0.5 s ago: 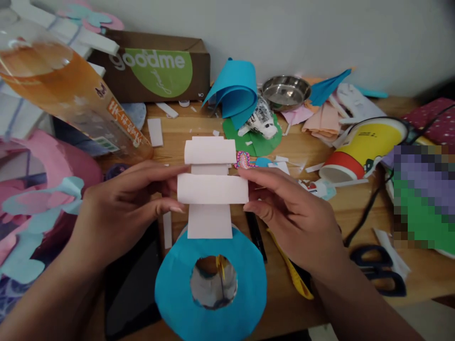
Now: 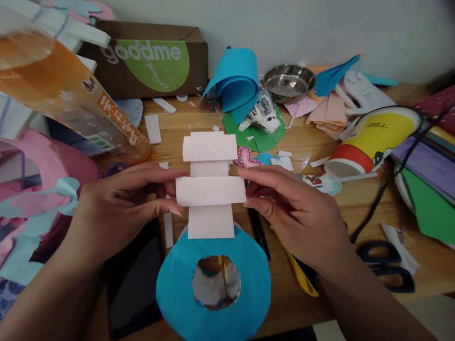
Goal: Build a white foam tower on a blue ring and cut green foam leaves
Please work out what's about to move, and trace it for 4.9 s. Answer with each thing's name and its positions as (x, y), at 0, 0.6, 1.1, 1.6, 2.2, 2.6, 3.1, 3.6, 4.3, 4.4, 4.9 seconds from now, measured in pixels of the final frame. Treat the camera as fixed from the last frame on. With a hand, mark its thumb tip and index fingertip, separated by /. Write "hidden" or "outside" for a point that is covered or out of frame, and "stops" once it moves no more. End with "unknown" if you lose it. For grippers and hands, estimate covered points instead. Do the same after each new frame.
white hot glue gun with orange trigger: hidden hidden hidden hidden hidden hidden hidden (326, 189) (423, 200) outside (395, 195)
left hand: (187, 202)/(183, 172) (185, 203)/(185, 175) (188, 205)/(188, 175) (189, 203)/(189, 177) (190, 206)/(191, 177) (190, 204)/(191, 175) (164, 186)/(177, 159) (149, 156)/(162, 162) (162, 167)/(182, 167) (165, 169)/(183, 168) (183, 187)/(186, 179)
right hand: (252, 196)/(236, 172) (247, 197)/(234, 177) (247, 197)/(234, 178) (247, 196)/(236, 177) (248, 195)/(236, 178) (247, 196)/(236, 177) (267, 183)/(259, 167) (363, 213)/(366, 192) (406, 232)/(395, 214) (426, 233)/(424, 217) (400, 214)/(383, 219)

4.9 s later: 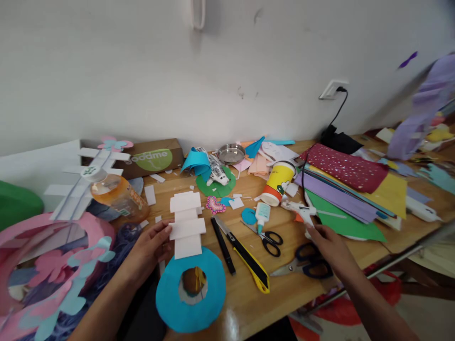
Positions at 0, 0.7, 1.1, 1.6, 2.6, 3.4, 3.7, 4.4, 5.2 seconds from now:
white foam strip: (188, 228) (206, 265) (217, 277) (215, 280) (215, 272) (191, 244) (182, 233) (181, 232) (183, 238)
white foam tower on blue ring: (188, 254) (203, 258) (215, 270) (214, 271) (213, 266) (198, 264) (191, 259) (189, 258) (191, 276)
white hot glue gun with orange trigger: (302, 211) (297, 219) stops
left hand: (175, 228)/(177, 225) (181, 274)/(172, 260) (202, 289)/(194, 268) (201, 291)/(193, 274) (205, 284)/(199, 271) (179, 259)/(177, 248) (171, 242)/(172, 236) (171, 240)/(172, 236) (175, 238)/(179, 234)
right hand: (307, 223)/(309, 229) (229, 269)/(234, 210) (231, 266)/(227, 208) (227, 278)/(221, 239) (226, 272)/(224, 234) (237, 232)/(234, 219) (227, 255)/(226, 236) (223, 268)/(218, 258) (228, 273)/(220, 263)

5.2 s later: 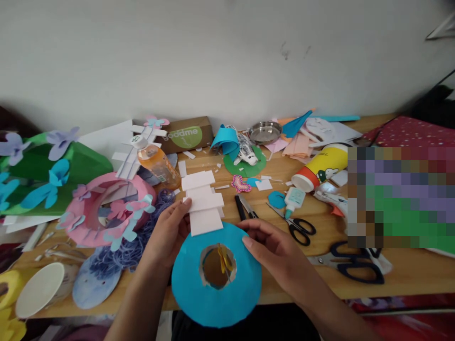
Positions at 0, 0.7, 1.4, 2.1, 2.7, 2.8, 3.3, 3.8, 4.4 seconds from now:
white foam strip: (203, 202) (220, 216) (221, 216) (224, 220) (225, 223) (225, 223) (225, 223) (224, 226) (219, 232)
white foam tower on blue ring: (208, 234) (222, 253) (226, 254) (230, 257) (231, 259) (231, 259) (232, 259) (230, 258) (222, 251)
left hand: (196, 200)/(201, 199) (212, 213)/(216, 215) (214, 212)/(221, 212) (215, 219)/(220, 215) (215, 223)/(220, 224) (216, 224)/(220, 226) (217, 225)/(220, 225) (215, 227)/(218, 223) (209, 239)/(206, 228)
right hand: (242, 238)/(235, 230) (235, 212)/(236, 211) (235, 217)/(235, 212) (238, 219)/(235, 215) (238, 220)/(235, 218) (238, 221)/(235, 218) (239, 222)/(234, 217) (238, 224)/(235, 221) (262, 229)/(255, 209)

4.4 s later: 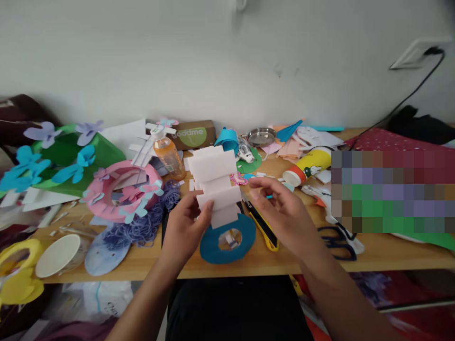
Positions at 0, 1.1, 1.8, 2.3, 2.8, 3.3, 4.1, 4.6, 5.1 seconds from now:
white foam tower on blue ring: (222, 212) (215, 205) (221, 208) (220, 212) (210, 223) (208, 222) (187, 214) (188, 213) (209, 211)
white hot glue gun with orange trigger: (321, 197) (321, 197) (321, 197) (321, 197) (321, 197) (321, 197) (329, 205) (370, 207) outside
left hand: (212, 201)/(209, 197) (205, 236)/(201, 217) (214, 244)/(206, 222) (205, 244)/(195, 223) (201, 238)/(190, 221) (199, 238)/(188, 221) (192, 238)/(184, 224) (192, 238)/(184, 225) (206, 237)/(193, 220)
right hand: (252, 192)/(248, 183) (222, 238)/(225, 217) (232, 242)/(231, 222) (241, 239)/(233, 224) (239, 244)/(231, 232) (240, 246)/(230, 233) (335, 203)/(340, 209) (356, 209)/(353, 214) outside

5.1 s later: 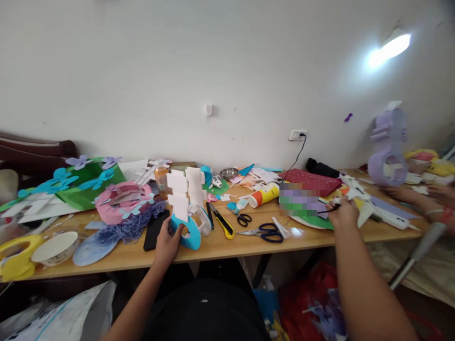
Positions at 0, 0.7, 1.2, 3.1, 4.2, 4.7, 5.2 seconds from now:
white hot glue gun with orange trigger: (351, 193) (353, 195) (342, 184) (406, 141) (406, 141) hidden hidden
green foam sheet with cutouts: (309, 218) (309, 218) (309, 218) (309, 218) (312, 218) (301, 202) (340, 157)
right hand: (342, 195)/(342, 195) (349, 194)/(347, 194) (339, 190)/(337, 192) (340, 185)/(332, 181) (308, 211)/(311, 208) (330, 209)/(326, 209) (386, 137)/(383, 132)

